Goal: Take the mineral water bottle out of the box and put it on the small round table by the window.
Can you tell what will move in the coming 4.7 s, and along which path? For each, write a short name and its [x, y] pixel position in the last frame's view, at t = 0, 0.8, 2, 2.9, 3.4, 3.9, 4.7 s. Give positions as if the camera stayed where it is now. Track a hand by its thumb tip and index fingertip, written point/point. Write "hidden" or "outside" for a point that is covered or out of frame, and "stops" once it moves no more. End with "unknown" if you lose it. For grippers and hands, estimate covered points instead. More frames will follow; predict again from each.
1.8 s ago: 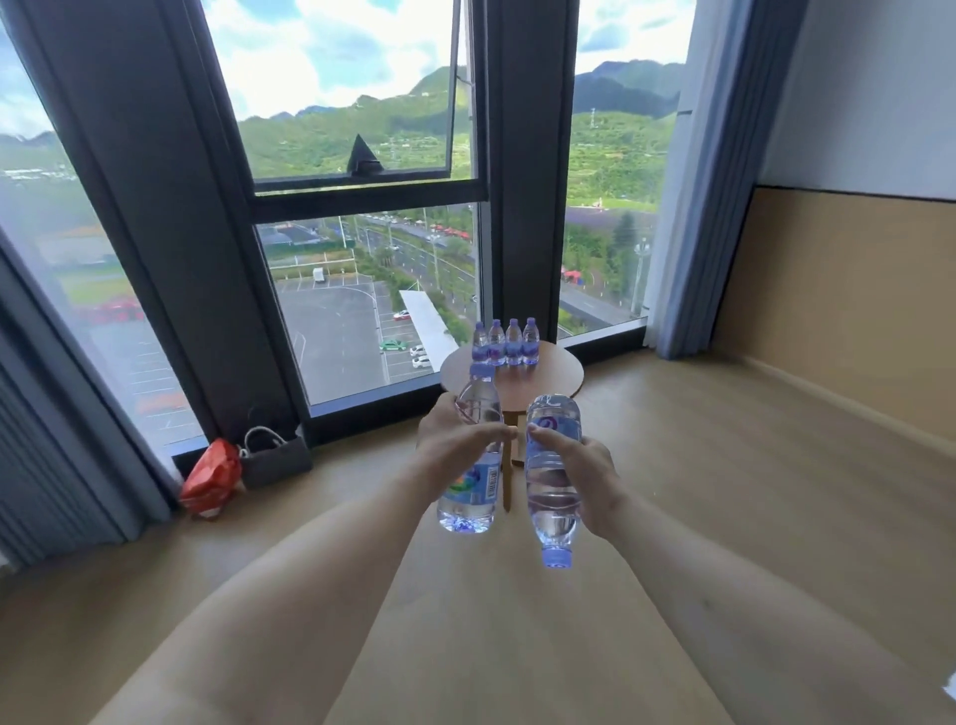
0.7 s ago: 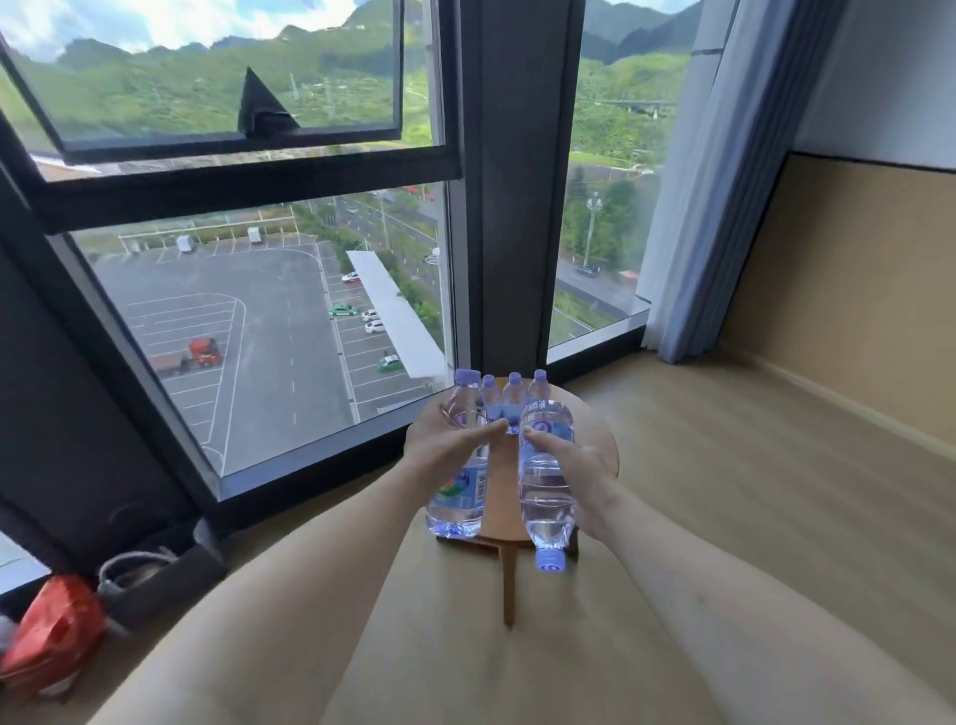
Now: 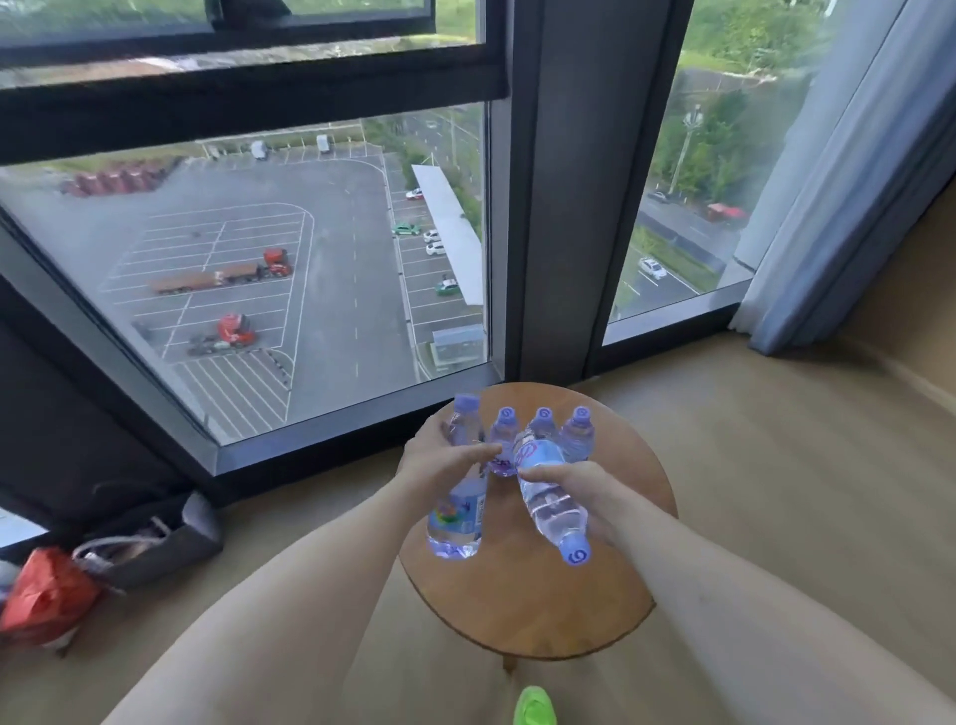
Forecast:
clear water bottle with blue cap: [460, 481] [464, 484] [481, 456] [485, 461] [485, 461] hidden hidden
clear water bottle with blue cap: [550, 493] [529, 499] [508, 451] [519, 451] [519, 451] hidden hidden
left hand: [503, 448]/[470, 432] [480, 469]/[452, 474] [487, 451]/[479, 454] [511, 403]/[500, 396] [647, 323]/[643, 302] outside unknown
right hand: [517, 481]/[532, 488] [511, 520]/[538, 497] [521, 456]/[525, 458] [539, 427]/[541, 414] [655, 362]/[689, 330] outside unknown

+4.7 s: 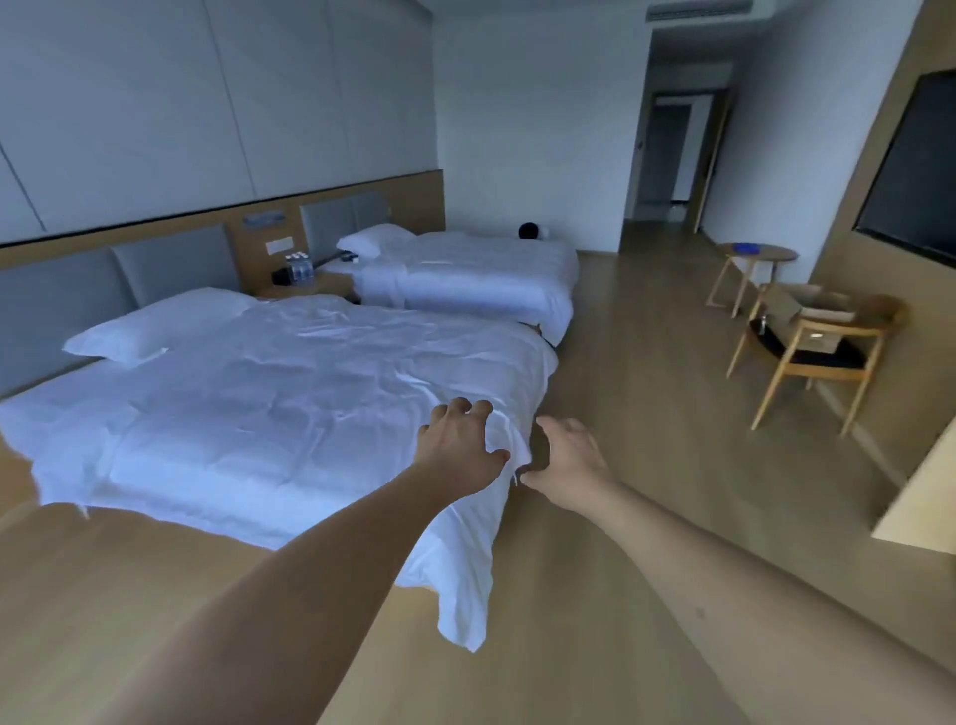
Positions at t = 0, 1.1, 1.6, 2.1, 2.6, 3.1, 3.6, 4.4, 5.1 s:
clear water bottle with blue cap: hidden hidden hidden hidden hidden hidden hidden [804, 295] [800, 331]
left hand: [505, 450]/[485, 408] [681, 297]/[680, 281] [717, 269]/[711, 258] [722, 241]/[721, 233] [744, 247]/[746, 240] [765, 251]/[767, 246] [783, 263]/[784, 260] [808, 288]/[812, 290] [805, 313]/[824, 313]
right hand: [524, 474]/[537, 430] [695, 316]/[716, 298] [731, 283]/[748, 265] [729, 260]/[748, 248] [747, 262]/[763, 254] [766, 260]/[779, 258] [781, 268]/[798, 270] [806, 289]/[813, 301] [791, 323]/[801, 332]

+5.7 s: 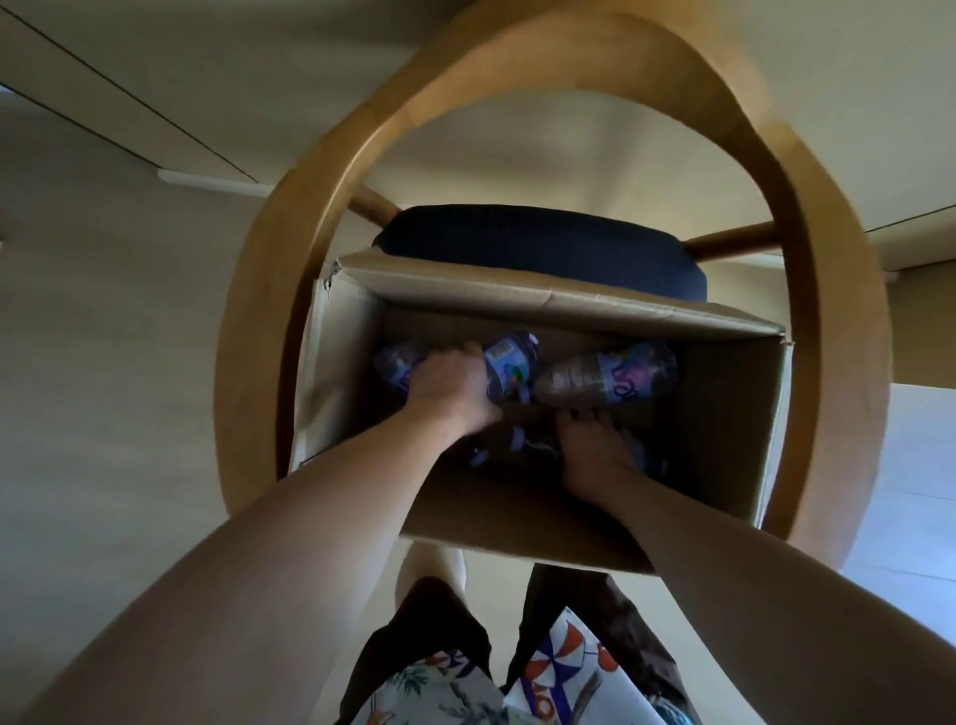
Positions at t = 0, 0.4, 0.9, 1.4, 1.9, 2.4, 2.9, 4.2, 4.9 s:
clear water bottle with blue cap: [485, 383] [480, 401] [626, 359] hidden hidden hidden hidden hidden hidden
clear water bottle with blue cap: [583, 447] [564, 420] [746, 474] hidden hidden hidden hidden hidden hidden
left hand: [496, 407]/[471, 360] [522, 430]/[476, 397] [700, 487]/[624, 367] unknown
right hand: [566, 467]/[561, 412] [548, 465]/[569, 391] [668, 469]/[802, 413] unknown

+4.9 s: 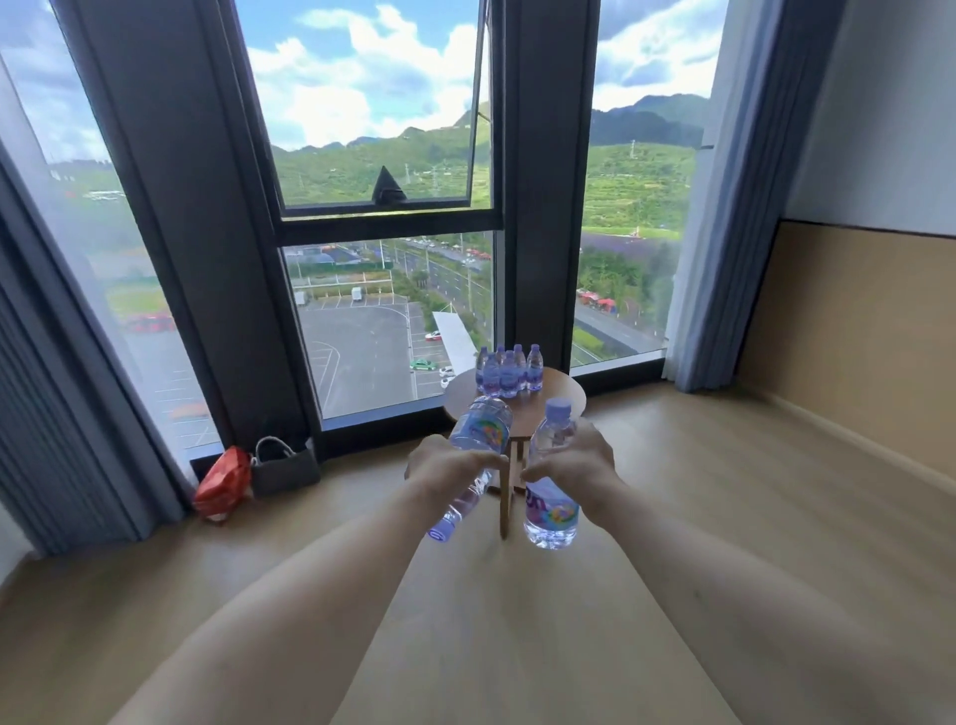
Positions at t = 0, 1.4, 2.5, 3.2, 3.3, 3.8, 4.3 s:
clear water bottle with blue cap: [472, 460] [487, 321] [495, 335] [499, 338] stops
clear water bottle with blue cap: [553, 474] [523, 327] [521, 347] stops
left hand: [514, 459]/[474, 463] [505, 338]/[489, 349] [501, 355]/[492, 356] [499, 361]/[494, 357] stops
right hand: [518, 475]/[548, 442] [512, 343]/[529, 333] [514, 354]/[528, 353] [521, 363]/[523, 360] stops

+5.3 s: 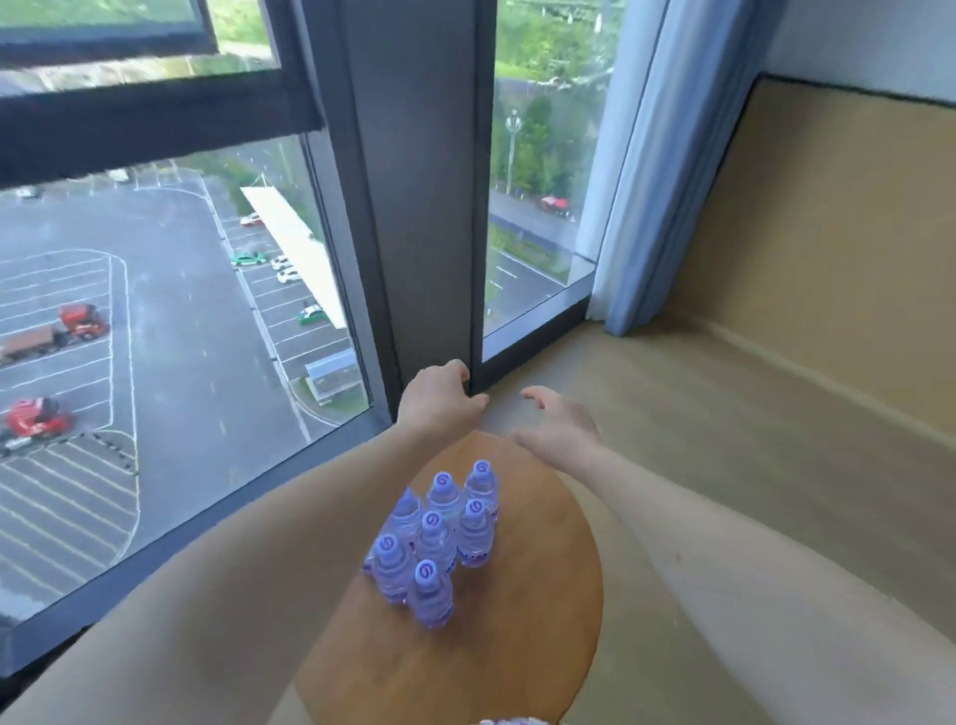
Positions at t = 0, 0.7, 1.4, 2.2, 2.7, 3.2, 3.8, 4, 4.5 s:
left hand: [481, 393]/[463, 377] outside unknown
right hand: [511, 431]/[521, 393] outside unknown

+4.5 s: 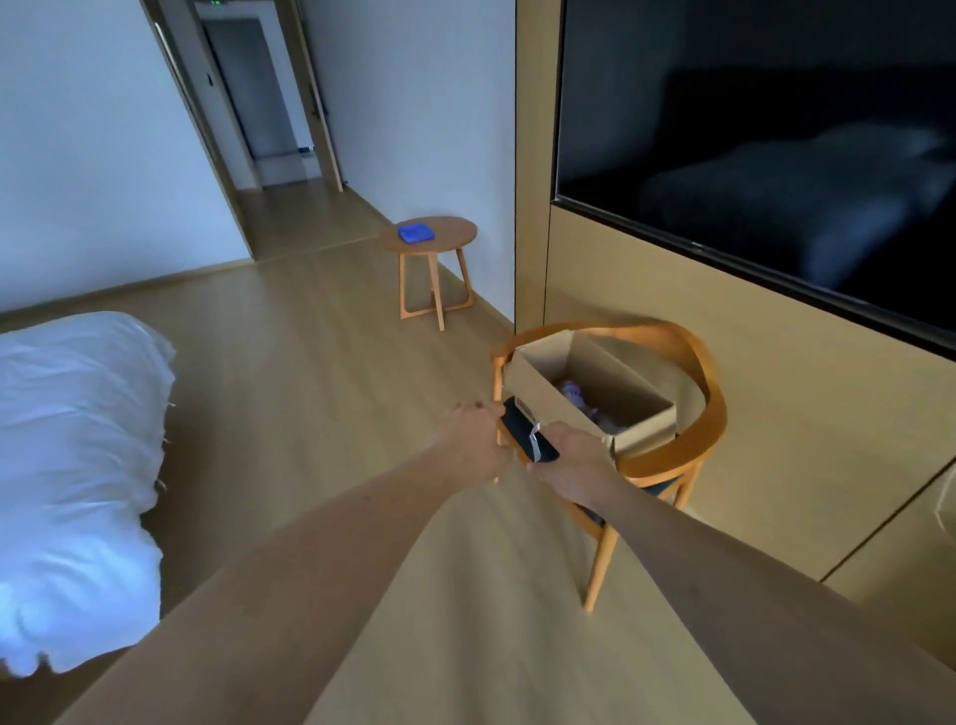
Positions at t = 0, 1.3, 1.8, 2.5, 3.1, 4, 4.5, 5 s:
clear water bottle with blue cap: hidden [571, 352] [578, 381] [572, 408] [584, 366] [791, 366] outside hidden
clear water bottle with blue cap: hidden [610, 379] [618, 405] [604, 430] [608, 399] [778, 444] outside hidden
left hand: [507, 442]/[497, 420] [570, 358]/[570, 353] [574, 394]/[586, 383] [565, 408]/[583, 412] [573, 370]/[586, 367] [764, 383]/[818, 367] outside unknown
right hand: [526, 466]/[541, 429] [582, 383]/[595, 388] [598, 419]/[622, 415] [584, 432]/[610, 440] [592, 398]/[620, 404] [756, 396]/[819, 449] outside unknown

